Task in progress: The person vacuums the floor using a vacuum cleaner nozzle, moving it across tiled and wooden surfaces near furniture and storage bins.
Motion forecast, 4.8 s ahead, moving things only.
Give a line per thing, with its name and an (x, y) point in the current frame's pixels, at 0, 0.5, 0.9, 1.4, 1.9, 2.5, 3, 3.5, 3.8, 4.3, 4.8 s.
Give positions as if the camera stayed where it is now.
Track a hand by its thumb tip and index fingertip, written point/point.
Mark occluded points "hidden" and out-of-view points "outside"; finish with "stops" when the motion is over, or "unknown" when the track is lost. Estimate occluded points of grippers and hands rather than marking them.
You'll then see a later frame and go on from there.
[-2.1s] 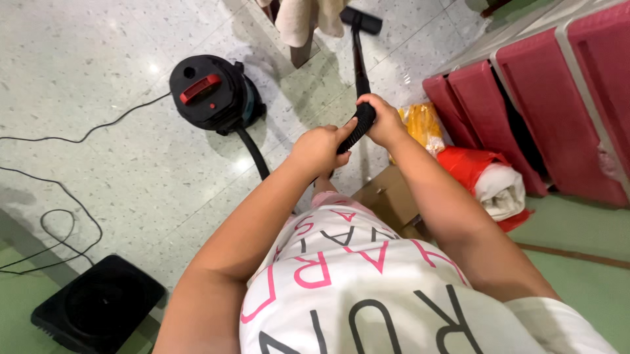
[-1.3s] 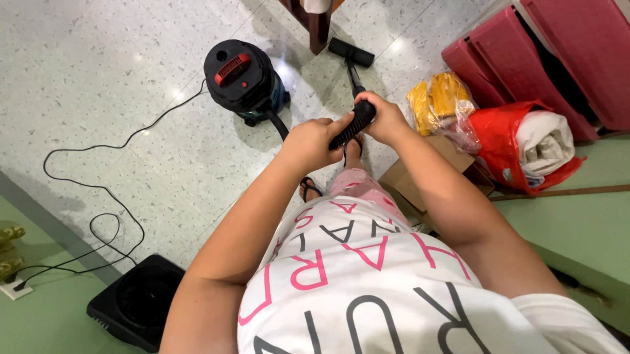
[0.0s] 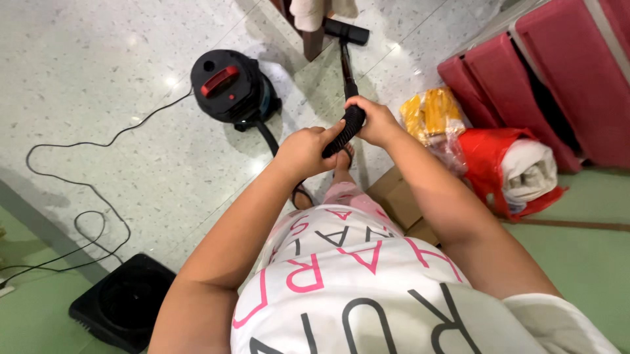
black vacuum wand with hose and floor nozzle: (350, 86) (340, 102) (363, 49) (371, 55) (345, 115) (360, 69) (356, 53) (339, 86) (340, 65) (343, 74) (340, 81)
left hand: (337, 158)/(344, 123) (320, 170)/(333, 136) (346, 123)/(354, 86) (352, 131)/(365, 98) (330, 182)/(346, 148) (347, 150)/(357, 113) (344, 129)/(346, 93) (332, 158)/(339, 123) (333, 139)/(340, 103) (332, 145)/(341, 111) (331, 148)/(336, 114)
right hand: (347, 127)/(348, 106) (337, 134)/(342, 114) (359, 89)/(362, 67) (369, 101)/(370, 81) (348, 143)/(353, 123) (364, 115)/(363, 95) (352, 94)/(352, 75) (344, 123)/(344, 103) (347, 105)/(346, 84) (345, 113)/(349, 94) (340, 118)/(347, 99)

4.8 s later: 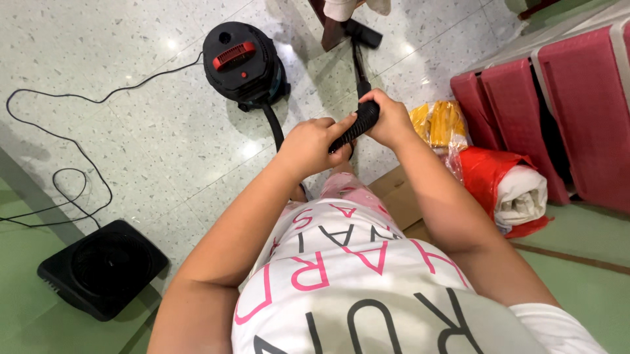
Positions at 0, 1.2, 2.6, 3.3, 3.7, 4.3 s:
black vacuum wand with hose and floor nozzle: (363, 84) (358, 96) (371, 109) outside outside (442, 19)
left hand: (344, 151)/(355, 118) (317, 163)/(339, 126) (329, 160)/(356, 133) (401, 79)/(420, 29) (406, 71)/(403, 38) (380, 84)/(398, 22)
right hand: (354, 120)/(365, 102) (346, 137)/(356, 111) (363, 140)/(373, 118) (430, 40)/(441, 24) (465, 16)/outside (447, 33)/(467, 15)

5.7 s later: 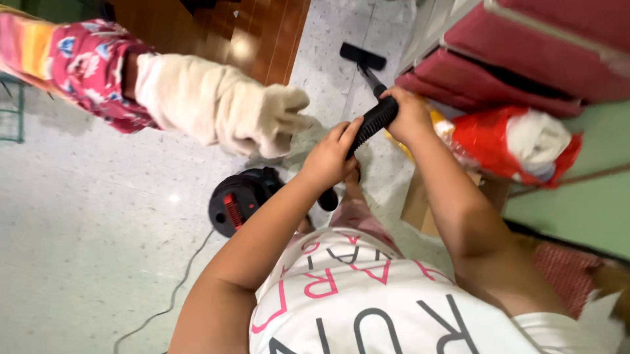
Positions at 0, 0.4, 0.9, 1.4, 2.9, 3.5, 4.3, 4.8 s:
black vacuum wand with hose and floor nozzle: (378, 88) (364, 106) (406, 37) (413, 40) (413, 37) (376, 101) (389, 31) (389, 11)
left hand: (351, 160)/(359, 118) (324, 172)/(335, 133) (363, 102)/(377, 64) (376, 101)/(393, 69) (381, 109)/(392, 73) (366, 177)/(366, 134) (369, 105)/(379, 63) (370, 83)/(373, 48)
right hand: (383, 114)/(385, 97) (363, 129)/(367, 114) (403, 73)/(403, 57) (405, 78)/(410, 61) (410, 75)/(410, 58) (374, 131)/(378, 113) (390, 71)/(393, 52) (386, 55)/(388, 38)

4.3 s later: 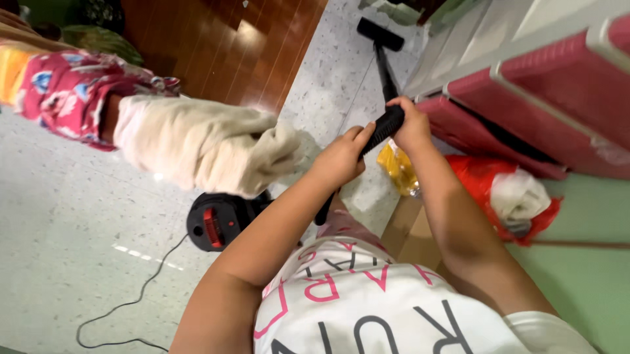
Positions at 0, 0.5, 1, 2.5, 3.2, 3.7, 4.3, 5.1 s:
black vacuum wand with hose and floor nozzle: (389, 88) (393, 62) (359, 144) (361, 101) (341, 187) (396, 102) (411, 119) (397, 132)
left hand: (357, 161)/(372, 123) (363, 132)/(371, 99) (348, 218)/(352, 178) (340, 173)/(345, 134) (302, 243)/(315, 211) (351, 159)/(370, 126) (369, 185)/(392, 151) (348, 190)/(371, 157)
right hand: (385, 122)/(391, 105) (384, 101)/(389, 85) (363, 163)/(366, 148) (359, 131)/(364, 116) (343, 205)/(352, 188) (390, 135)/(395, 118) (403, 150)/(413, 135) (389, 161)/(395, 146)

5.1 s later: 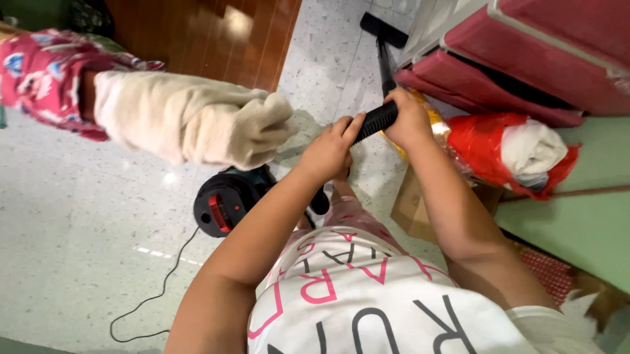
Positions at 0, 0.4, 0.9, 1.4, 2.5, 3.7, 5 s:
black vacuum wand with hose and floor nozzle: (388, 83) (409, 39) (394, 84) (367, 141) (411, 66) (407, 59) (403, 45)
left hand: (343, 152)/(362, 112) (367, 110)/(385, 71) (353, 157)/(369, 116) (333, 203)/(346, 166) (372, 140)/(389, 98) (369, 127)/(383, 88) (378, 102)/(388, 73)
right hand: (384, 118)/(388, 100) (402, 79)/(407, 59) (386, 119)/(392, 102) (365, 166)/(372, 151) (403, 105)/(405, 88) (402, 92)/(406, 78) (390, 80)/(392, 69)

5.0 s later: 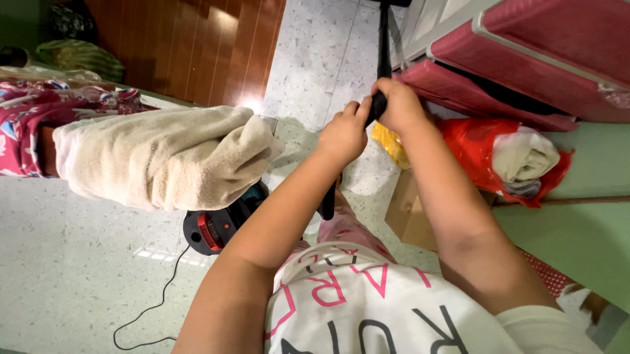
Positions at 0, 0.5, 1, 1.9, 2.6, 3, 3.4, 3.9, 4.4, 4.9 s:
black vacuum wand with hose and floor nozzle: (384, 69) (389, 54) (392, 56) (388, 59) (381, 81) (385, 66) (394, 63) (382, 82) (381, 71) (386, 74)
left hand: (360, 128)/(369, 97) (361, 121)/(374, 84) (378, 116)/(390, 80) (365, 118)/(383, 84) (360, 144)/(384, 103) (365, 120)/(388, 86) (375, 117)/(392, 91) (366, 142)/(387, 102) (359, 129)/(380, 95) (365, 128)/(381, 103)
right hand: (373, 104)/(374, 92) (377, 93)/(378, 80) (384, 96)/(386, 82) (375, 99)/(377, 84) (369, 119)/(377, 102) (371, 104)/(378, 84) (382, 101)/(380, 90) (374, 114)/(380, 97) (369, 108)/(373, 92) (374, 111)/(376, 99)

